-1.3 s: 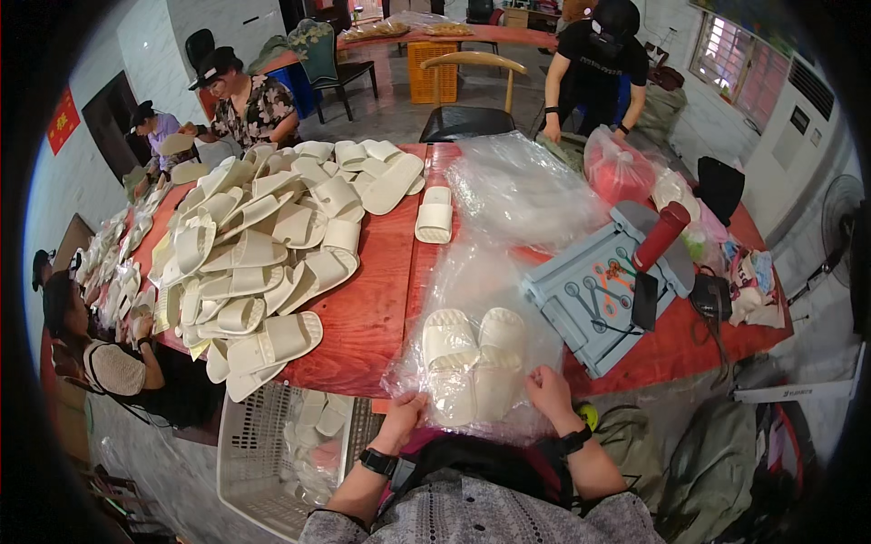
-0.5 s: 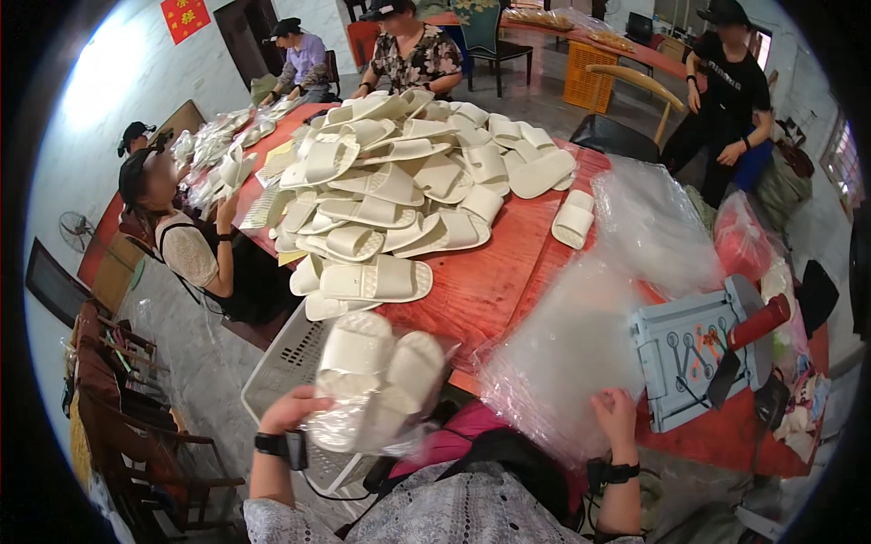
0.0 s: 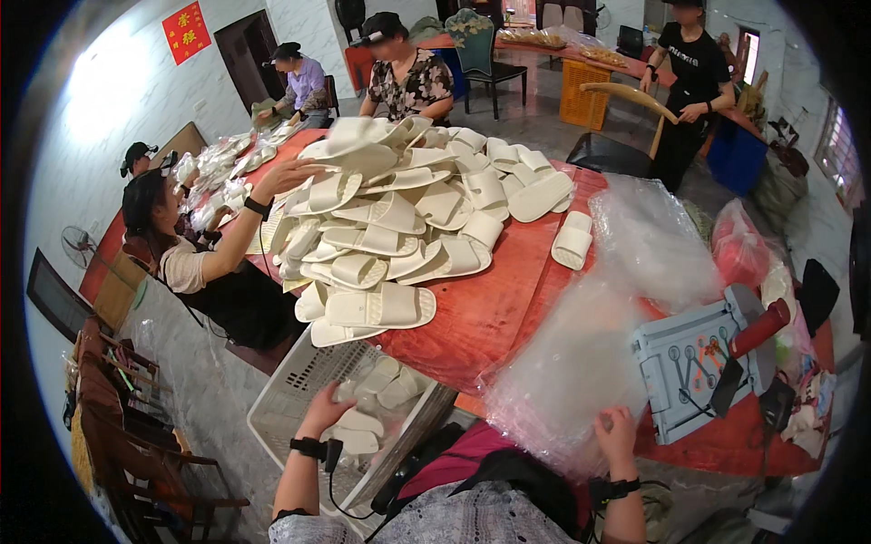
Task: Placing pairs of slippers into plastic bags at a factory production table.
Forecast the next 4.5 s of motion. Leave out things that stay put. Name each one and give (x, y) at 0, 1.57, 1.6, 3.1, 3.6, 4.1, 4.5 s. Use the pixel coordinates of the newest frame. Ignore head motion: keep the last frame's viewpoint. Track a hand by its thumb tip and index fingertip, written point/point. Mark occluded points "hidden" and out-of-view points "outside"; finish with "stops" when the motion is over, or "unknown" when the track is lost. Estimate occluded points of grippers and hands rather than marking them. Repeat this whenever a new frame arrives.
pair of cream slippers: hidden hidden hidden (321, 321) (353, 261) (524, 311) (597, 382)
left hand: (357, 401)/(336, 381) (331, 305)/(333, 305) (333, 309)/(336, 309) (342, 318)/(304, 308) (352, 264)/(345, 246) (535, 316)/(529, 265) (596, 404)/(601, 361)
right hand: (597, 421)/(605, 416) (598, 412)/(604, 412) (597, 411)/(603, 412) (597, 406)/(602, 406) (599, 408)/(605, 409) (578, 416)/(589, 391) (613, 412)/(623, 393)

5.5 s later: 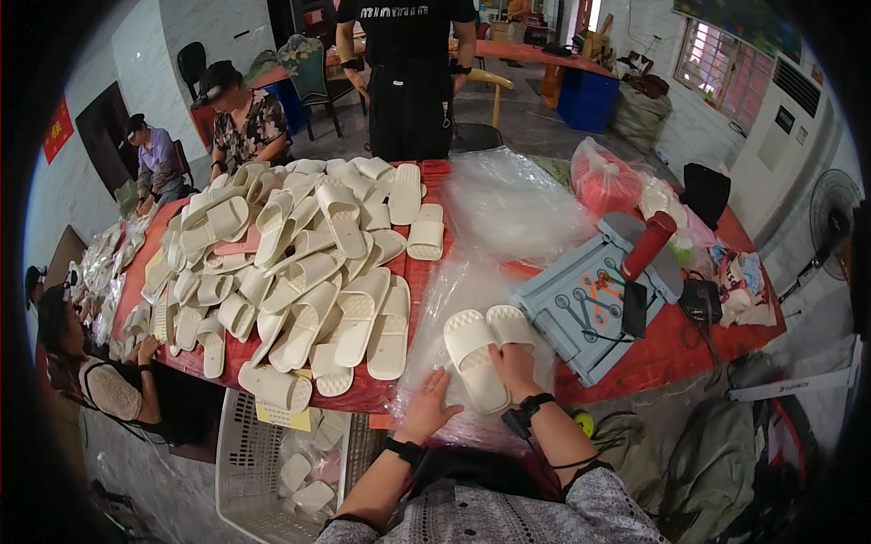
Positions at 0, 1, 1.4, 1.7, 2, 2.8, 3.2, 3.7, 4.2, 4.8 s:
pair of cream slippers: (490, 356) (549, 393) (556, 397) (552, 397) (534, 397) (505, 428) (508, 424) (471, 350) (444, 346) (452, 351)
clear plastic bag: (463, 340) (473, 352) (477, 357) (459, 367) (464, 363) (477, 351) (477, 348) (473, 354) (456, 364) (459, 371)
left hand: (459, 408)/(446, 374) (440, 364)/(428, 363) (445, 359)/(434, 365) (367, 371)/(371, 377) (402, 386)/(399, 382) (463, 387)/(466, 369) (466, 376)/(472, 362) (485, 419)/(506, 403) (411, 433)/(416, 408) (405, 426)/(410, 416)
right hand: (489, 347)/(501, 358) (565, 389)/(557, 398) (569, 391)/(562, 388) (568, 392)/(562, 388) (551, 391)/(549, 394) (523, 423)/(520, 416) (516, 418)/(527, 423) (468, 349)/(479, 360) (476, 450)/(469, 439) (515, 397)/(507, 390)

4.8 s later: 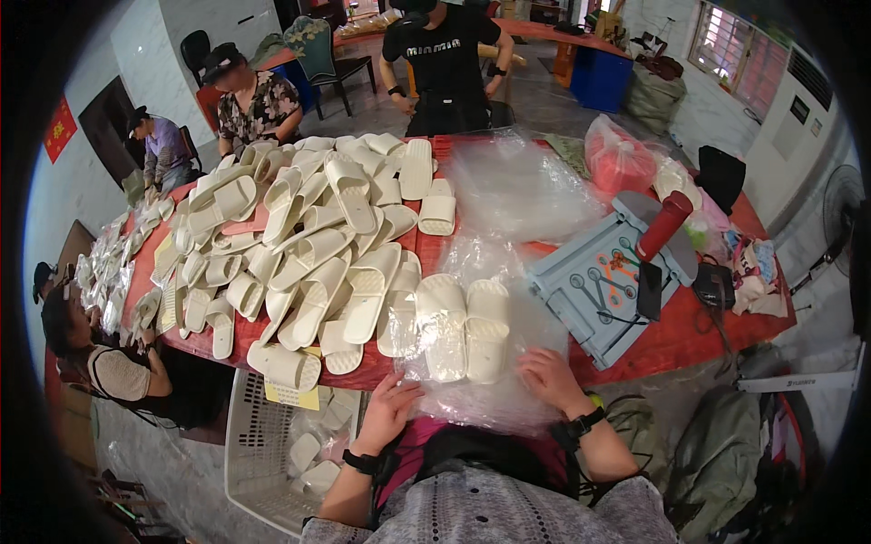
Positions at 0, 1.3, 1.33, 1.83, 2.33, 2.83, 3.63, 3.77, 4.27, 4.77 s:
pair of cream slippers: (463, 328) (441, 379) (437, 382) (325, 423) (308, 460) stops
clear plastic bag: (470, 348) (438, 381) (434, 384) (320, 433) (310, 459) stops
red thermos bottle: (659, 231) (659, 231) (659, 231) (659, 231) (659, 231) (657, 227) (620, 221) (554, 290) (462, 430) (471, 449)
red thermos lid: (676, 205) (676, 205) (676, 205) (676, 205) (676, 205) (673, 201) (652, 196) (601, 258) (477, 434) (494, 481)
left hand: (415, 404)/(420, 394) (391, 414)/(406, 408) (384, 417)/(398, 411) (275, 466)/(275, 450) (305, 482)/(275, 467) (349, 438)/(331, 416) (403, 421)/(382, 371) (466, 398)/(424, 326) (484, 453)/(463, 394) (484, 474)/(487, 415)
right hand: (526, 376)/(519, 368) (506, 389)/(506, 377) (507, 387)/(506, 375) outside (554, 408)/(542, 402) (665, 213)/(689, 181) (633, 219)/(661, 171) (570, 289)/(598, 223) (456, 468)/(458, 408) (493, 523)/(438, 461)

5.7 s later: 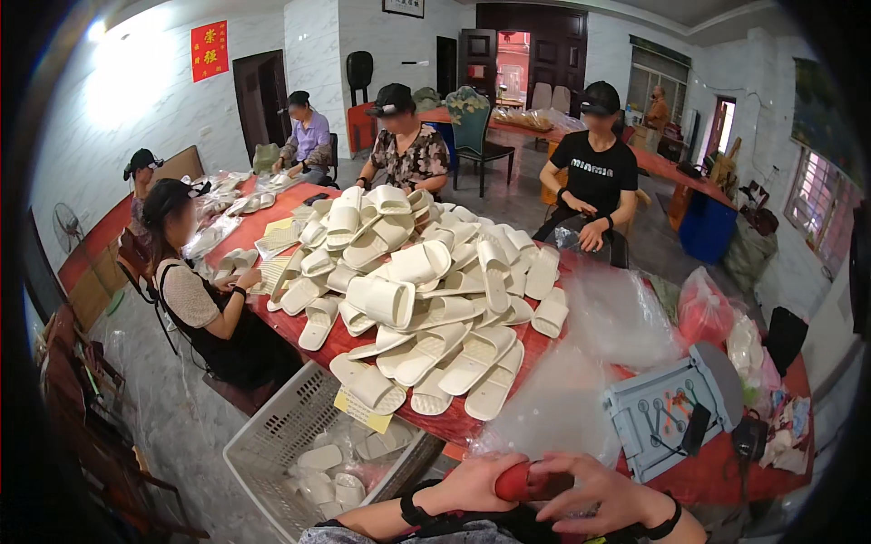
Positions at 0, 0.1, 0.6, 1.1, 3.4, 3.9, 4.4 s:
red thermos bottle: (516, 483) (521, 484) (517, 476) (541, 439) hidden hidden (701, 443)
red thermos lid: (548, 481) (555, 480) (581, 475) (595, 454) hidden hidden (591, 458)
left hand: (519, 499)/(529, 461) (522, 502)/(532, 462) (514, 499)/(526, 456) (544, 470)/(549, 414) (719, 433)/(774, 492) (688, 424)/(759, 515) (614, 483)/(660, 464)
right hand: (556, 524)/(535, 508) (562, 492)/(559, 460) (568, 497)/(579, 452) (611, 442)/(588, 443) (610, 370)/(586, 369) (610, 364)/(587, 363) (602, 446)/(578, 444)

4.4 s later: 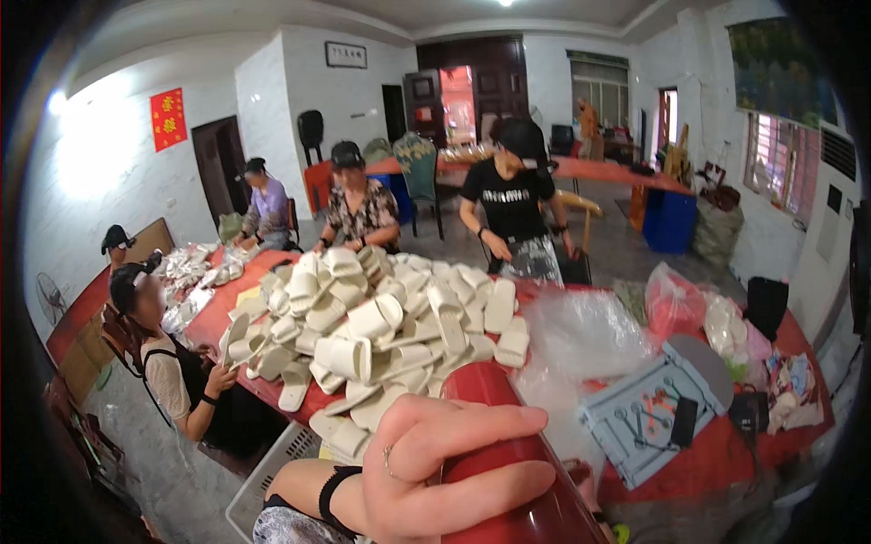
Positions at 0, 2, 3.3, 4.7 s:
red thermos bottle: (506, 456) (523, 425) (556, 393) (503, 493)
left hand: (514, 493)/(536, 474) (539, 509)/(581, 488) (616, 521)/(687, 537) (512, 508)/(526, 450)
right hand: (589, 459)/(564, 462) (588, 463)/(563, 466) (584, 463)/(570, 467) (602, 456)/(584, 452)

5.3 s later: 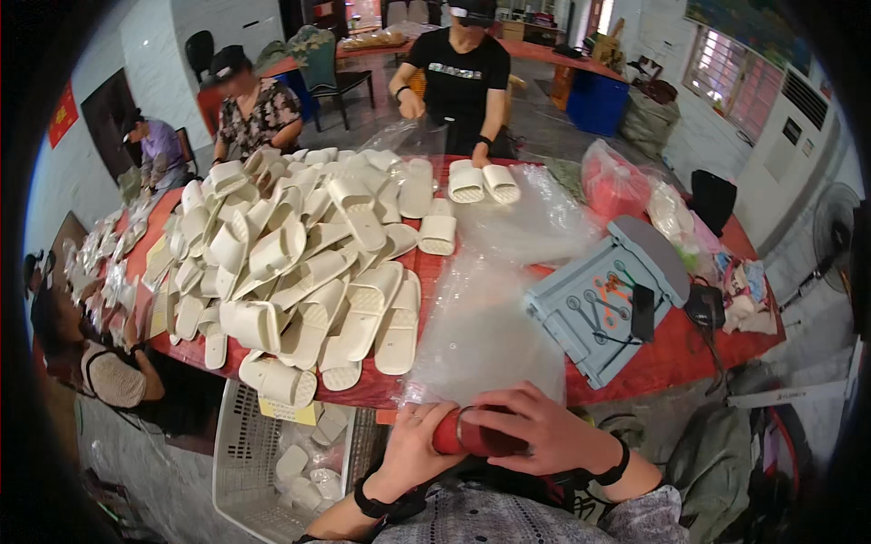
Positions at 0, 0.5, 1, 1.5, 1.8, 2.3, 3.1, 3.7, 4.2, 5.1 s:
red thermos bottle: (453, 432) (457, 452) (459, 454) (459, 442) (455, 443) (456, 438) (472, 422) (496, 397) (656, 248) (646, 253)
red thermos lid: (490, 431) (491, 447) (496, 448) (494, 432) (492, 433) (493, 434) (493, 401) (518, 375) (684, 233) (666, 227)
left hand: (464, 449)/(459, 407) (465, 479)/(469, 427) (475, 479)/(477, 429) (467, 460)/(463, 415) (464, 458)/(463, 415) (462, 457)/(458, 413) (491, 444)/(472, 400) (504, 420)/(483, 377) (458, 442)/(457, 406) (449, 438)/(456, 406)
right hand: (497, 458)/(471, 412) (508, 460)/(471, 444) (498, 471)/(476, 437) (492, 454)/(488, 396) (498, 477)/(479, 418) (492, 457)/(484, 398) (480, 451)/(485, 378) (493, 415)/(518, 358) (663, 237)/(684, 231) (656, 238)/(677, 237)

